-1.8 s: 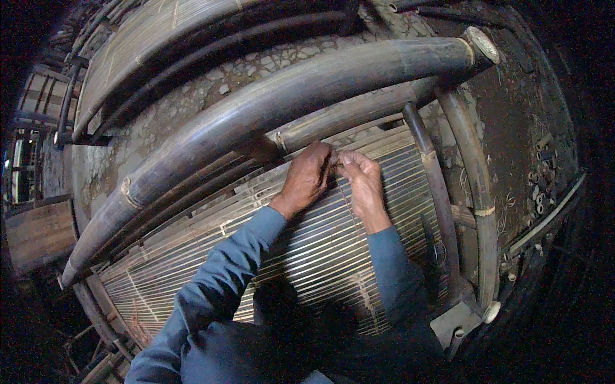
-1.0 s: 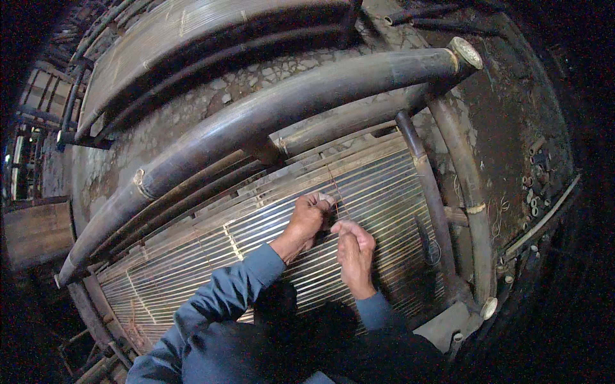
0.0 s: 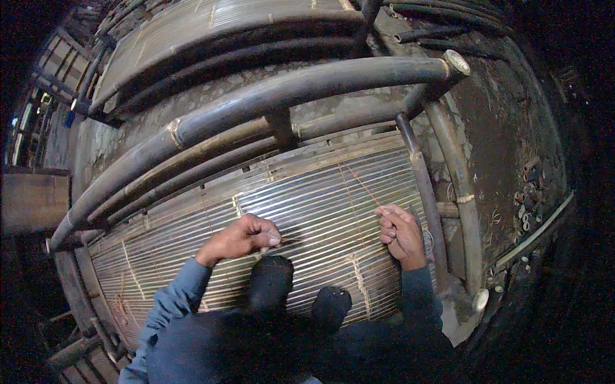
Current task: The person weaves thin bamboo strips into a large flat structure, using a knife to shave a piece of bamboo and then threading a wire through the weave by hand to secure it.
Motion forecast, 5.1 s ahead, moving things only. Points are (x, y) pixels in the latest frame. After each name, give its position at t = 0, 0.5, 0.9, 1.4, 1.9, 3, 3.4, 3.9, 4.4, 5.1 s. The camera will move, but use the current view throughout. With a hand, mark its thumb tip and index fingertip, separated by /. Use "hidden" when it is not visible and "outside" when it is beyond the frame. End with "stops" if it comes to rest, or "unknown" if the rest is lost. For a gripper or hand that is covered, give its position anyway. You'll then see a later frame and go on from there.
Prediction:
thin reddish-brown binding wire: (363, 190) (379, 174) (169, 234) (183, 232) (239, 233) (223, 206) (207, 201) (213, 201) (208, 204) (207, 197)
left hand: (277, 241)/(276, 245) (211, 186)/(211, 180) (98, 229)/(99, 234) (121, 226)/(122, 231) (243, 239)/(243, 237) (208, 193)/(209, 191) (206, 196)/(211, 197) (209, 197)/(214, 198) (205, 199)/(210, 203) (204, 194)/(208, 198)
right hand: (388, 211)/(382, 210) (411, 173)/(406, 174) (435, 189)/(432, 190) (442, 202)/(444, 206) (241, 238)/(238, 220) (239, 210)/(240, 210) (206, 198)/(209, 193) (212, 197)/(224, 189) (207, 202)/(210, 185) (211, 195)/(212, 193)

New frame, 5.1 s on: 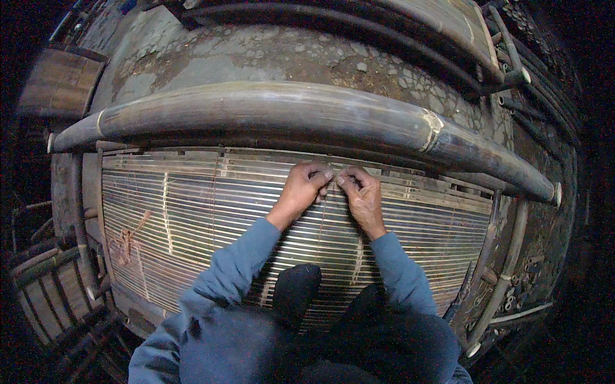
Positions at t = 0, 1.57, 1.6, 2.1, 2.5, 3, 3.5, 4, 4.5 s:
left hand: (332, 174)/(332, 179) (326, 177)/(321, 174) (327, 177)/(321, 174) (319, 173)/(317, 175) (320, 171)/(320, 169) (322, 171)/(317, 169) (316, 177)/(317, 171) (321, 177)/(323, 170) (322, 180)/(321, 176)
right hand: (341, 180)/(341, 176) (335, 183)/(334, 182) (334, 183)/(334, 182) (331, 177)/(332, 172) (329, 176)/(331, 173) (331, 176)/(330, 173) (331, 176)/(330, 176) stops

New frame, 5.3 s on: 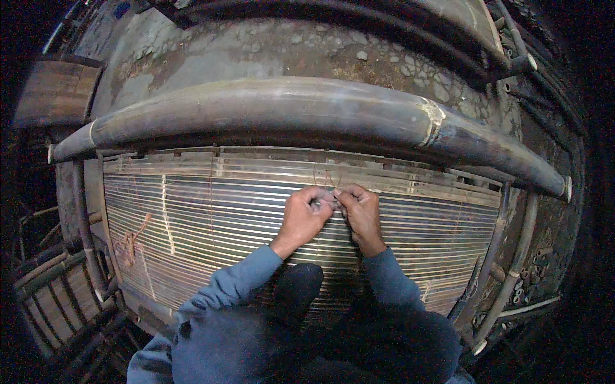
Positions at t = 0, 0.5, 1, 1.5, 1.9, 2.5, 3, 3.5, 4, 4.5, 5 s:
thin reddish-brown binding wire: (330, 188) (326, 186) (331, 180) (329, 185) (331, 172) (326, 170) (326, 206) (327, 190) (397, 233) stops
dark-handled knife: (469, 286) (469, 286) (469, 286) (469, 286) (469, 286) (469, 286) (469, 286) (469, 286) (469, 286) (466, 299) (445, 326)
left hand: (328, 196)/(328, 200) (326, 180)/(325, 191) (297, 164)/(298, 152) (326, 177)/(327, 184) (324, 170)/(319, 168) (321, 173)/(319, 172) (316, 212)/(318, 212) (306, 221)/(302, 208) (368, 239)/(382, 219) (383, 270)/(394, 261) (425, 278)/(432, 273)
right hand: (338, 191)/(334, 195) (331, 194)/(333, 191) (337, 189)/(338, 186) (335, 190)/(332, 186) (336, 167)/(337, 169) (333, 172)/(331, 169) (332, 227)/(334, 221) (318, 195)/(317, 190) (449, 266)/(450, 262) (453, 304)/(460, 304) (427, 324)/(433, 323)

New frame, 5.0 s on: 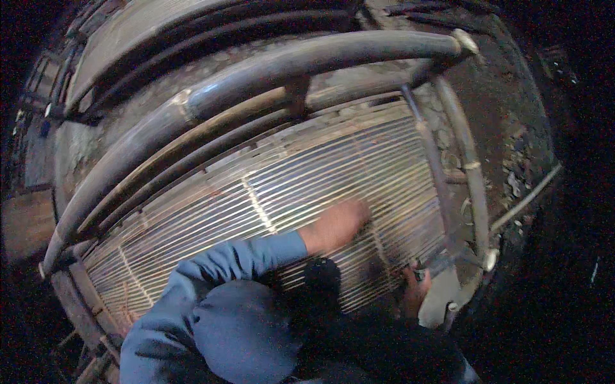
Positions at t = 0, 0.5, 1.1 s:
thin reddish-brown binding wire: (211, 187) (218, 179) (221, 176)
dark-handled knife: (430, 261) (403, 243) (404, 259)
left hand: (357, 226)/(363, 217) (218, 192)/(224, 178) (223, 178)/(221, 180)
right hand: (409, 268)/(417, 265) (381, 264)/(387, 259) (378, 278)/(387, 270)

